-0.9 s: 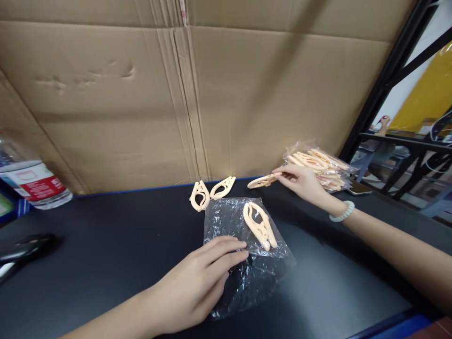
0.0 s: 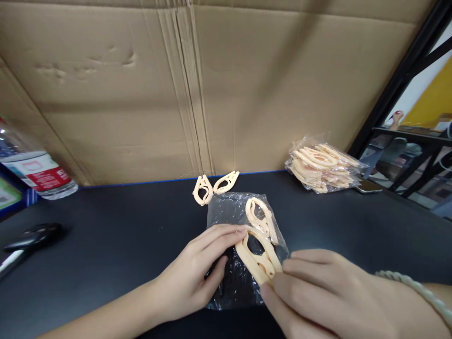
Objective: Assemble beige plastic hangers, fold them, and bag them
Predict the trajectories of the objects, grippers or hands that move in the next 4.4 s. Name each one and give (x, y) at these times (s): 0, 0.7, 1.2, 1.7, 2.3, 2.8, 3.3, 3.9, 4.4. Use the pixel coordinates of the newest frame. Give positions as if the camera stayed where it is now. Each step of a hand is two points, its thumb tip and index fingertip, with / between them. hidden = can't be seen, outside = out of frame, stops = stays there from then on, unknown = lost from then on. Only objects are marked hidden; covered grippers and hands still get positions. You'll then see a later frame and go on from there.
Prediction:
clear plastic bag: (244, 250) (240, 240) (249, 255) (247, 253) (251, 251) (243, 249) (249, 253) stops
beige folded hanger: (258, 256) (228, 218) stops
beige folded hanger: (226, 183) (226, 183) (223, 183) (245, 184) (288, 208) (263, 238) (255, 215) stops
beige folded hanger: (203, 190) (203, 190) (203, 190) (203, 190) (203, 190) (203, 190) (203, 190) (199, 191) (248, 178)
left hand: (223, 258)/(251, 237) (224, 265)/(253, 244) (220, 271)/(254, 256) (220, 270)/(253, 255) (223, 263)/(252, 245) (222, 263)/(251, 240) (223, 268)/(254, 248) (220, 274)/(253, 257) (220, 269)/(251, 264)
right hand: (274, 302)/(275, 318) (248, 271)/(242, 262) (244, 178)/(226, 175) (259, 186)/(252, 185) (303, 197)/(308, 186) (266, 288)/(270, 298) (257, 228)/(253, 235) (209, 184)/(206, 185) (271, 174)/(261, 176)

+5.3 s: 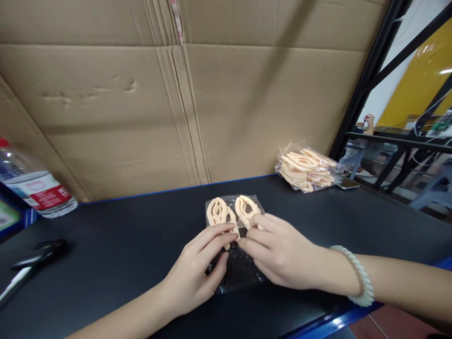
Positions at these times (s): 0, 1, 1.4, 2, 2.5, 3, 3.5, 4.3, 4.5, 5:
clear plastic bag: (237, 240) (242, 222) (239, 221) (241, 215) (243, 208) (235, 216) (238, 218) (242, 218) (242, 219) (267, 199)
beige folded hanger: (248, 214) (252, 214) (250, 211) (248, 200) (242, 198) (225, 209) (226, 213) (229, 214) (228, 215) (257, 197)
beige folded hanger: (223, 219) (228, 220) (228, 219) (233, 216) (240, 219) (248, 223) (246, 224) (247, 225) (247, 226) (277, 203)
beige folded hanger: (248, 210) (253, 210) (251, 209) (249, 197) (243, 195) (226, 206) (226, 210) (229, 211) (228, 212) (257, 194)
beige folded hanger: (220, 216) (226, 217) (223, 217) (232, 213) (240, 216) (249, 219) (249, 220) (250, 220) (250, 221) (277, 199)
left hand: (223, 253)/(240, 237) (220, 235)/(223, 236) (217, 240)/(221, 242) (226, 256)/(242, 238) (228, 255)/(237, 226) (229, 262)/(248, 245) (222, 249)/(245, 193) (230, 247)/(242, 196) (232, 251)/(238, 198) (274, 210)/(262, 189)
right hand: (250, 246)/(239, 244) (267, 219)/(279, 228) (270, 219)/(277, 224) (273, 203)/(270, 199) (267, 219)/(265, 222) (266, 216)/(262, 218) (266, 217)/(263, 217) (269, 214)/(265, 215) (269, 215)/(264, 215) (316, 154)/(310, 158)

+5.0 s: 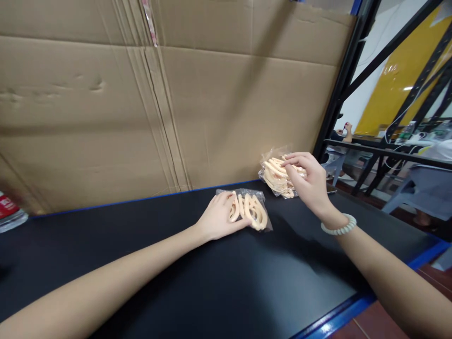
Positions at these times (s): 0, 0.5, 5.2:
clear plastic bag: (245, 209) (254, 190) (244, 192)
beige folded hanger: (234, 207) (249, 191) (234, 193)
beige folded hanger: (256, 213) (265, 192) (254, 192)
beige folded hanger: (234, 204) (249, 189) (236, 190)
beige folded hanger: (254, 210) (265, 189) (253, 189)
left hand: (250, 222)/(241, 199) (267, 199)/(248, 179) (203, 301)/(200, 305)
right hand: (289, 164)/(283, 169) (281, 173)/(276, 176) (240, 231)/(232, 234)

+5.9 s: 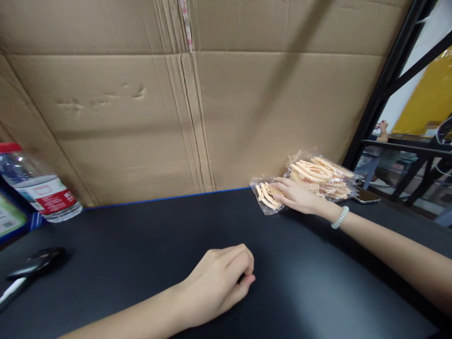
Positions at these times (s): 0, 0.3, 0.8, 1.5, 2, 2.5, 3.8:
clear plastic bag: (275, 195) (275, 195) (272, 198) (249, 245) (254, 237) (250, 231) (262, 244)
beige folded hanger: (267, 197) (266, 196) (264, 198) (238, 225) (240, 225) (239, 218) (250, 224)
beige folded hanger: hidden hidden hidden (254, 262) (241, 257) (238, 247) (248, 256)
beige folded hanger: (268, 194) (268, 194) (266, 195) (237, 222) (240, 221) (239, 214) (250, 220)
beige folded hanger: hidden hidden hidden (251, 254) (239, 251) (236, 242) (246, 249)
left hand: (246, 273)/(246, 284) (251, 276)/(250, 286) (246, 269)/(258, 269) (242, 265)/(254, 244) (216, 238)/(236, 225) (221, 226)/(231, 214) (229, 237)/(243, 221)
right hand: (275, 196)/(269, 187) (278, 200)/(271, 189) (273, 208)/(266, 199) (277, 219)/(264, 223) (275, 244)/(272, 245) (273, 235)/(258, 239) (267, 234)/(247, 222)

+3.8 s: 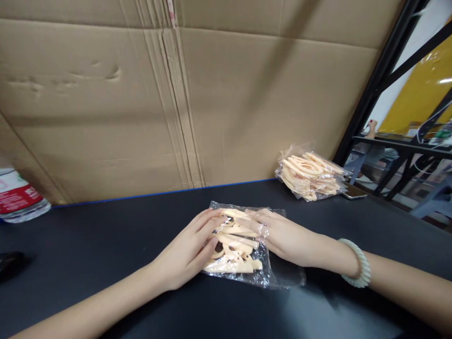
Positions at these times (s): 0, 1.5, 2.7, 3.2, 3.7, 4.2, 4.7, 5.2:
clear plastic bag: (249, 245) (243, 237) (238, 250) (237, 254) (239, 254) (238, 249) (237, 245) (243, 257)
beige folded hanger: (237, 224) (263, 185) (251, 194) stops
beige folded hanger: (233, 259) (225, 259) (224, 258) (221, 258) (224, 257) (228, 261) (249, 264) (249, 264)
beige folded hanger: (237, 219) (264, 178) (229, 201) stops
beige folded hanger: (232, 251) (226, 250) (223, 251) (222, 252) (226, 251) (230, 252) (257, 229) (249, 190)
left hand: (214, 238)/(230, 220) (205, 235)/(219, 228) (207, 232)/(219, 223) (209, 235)/(220, 225) (209, 235)/(221, 224) unknown
right hand: (255, 234)/(234, 222) (284, 181)/(277, 174) (253, 279)/(232, 254) (237, 281)/(233, 258) (238, 270)/(234, 257) (238, 266)/(229, 260) (276, 207)/(268, 212) (268, 196)/(262, 184)

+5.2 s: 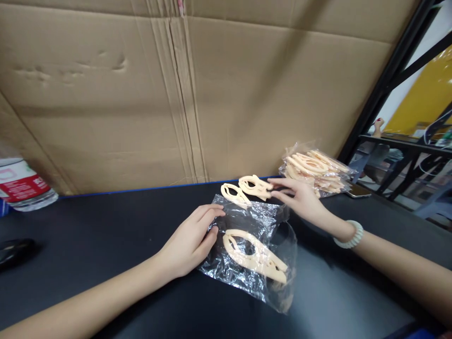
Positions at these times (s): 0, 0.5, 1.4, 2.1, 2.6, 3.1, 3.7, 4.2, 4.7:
clear plastic bag: (249, 250) (242, 227) (219, 244) (167, 216) (106, 211) stops
beige folded hanger: (257, 192) (257, 192) (257, 192) (257, 192) (257, 192) (257, 192) (257, 192) (244, 185) (220, 191)
beige folded hanger: (254, 255) (254, 255) (272, 243) (264, 228) (259, 231) (261, 185) (264, 186) (260, 183) (229, 182)
beige folded hanger: (235, 195) (235, 195) (235, 195) (235, 195) (235, 195) (235, 195) (235, 195) (227, 197) (217, 204)
beige folded hanger: (254, 186) (245, 186) (245, 186) (245, 186) (245, 186) (245, 186) (245, 186) (237, 186) (207, 194)
left hand: (215, 227)/(227, 218) (208, 221)/(219, 214) (188, 224)/(210, 229) (192, 198)/(196, 194) (184, 217)/(178, 217) (218, 228)/(222, 212) (215, 231)/(223, 221) (214, 232)/(222, 223) (211, 230)/(217, 213)
right hand: (274, 191)/(268, 179) (288, 220)/(288, 225) (296, 244)/(285, 235) (285, 234)/(281, 227) (281, 235)/(271, 225) (270, 195)/(270, 181) (264, 196)/(262, 185) (231, 200)/(233, 186) (233, 194)/(222, 184)

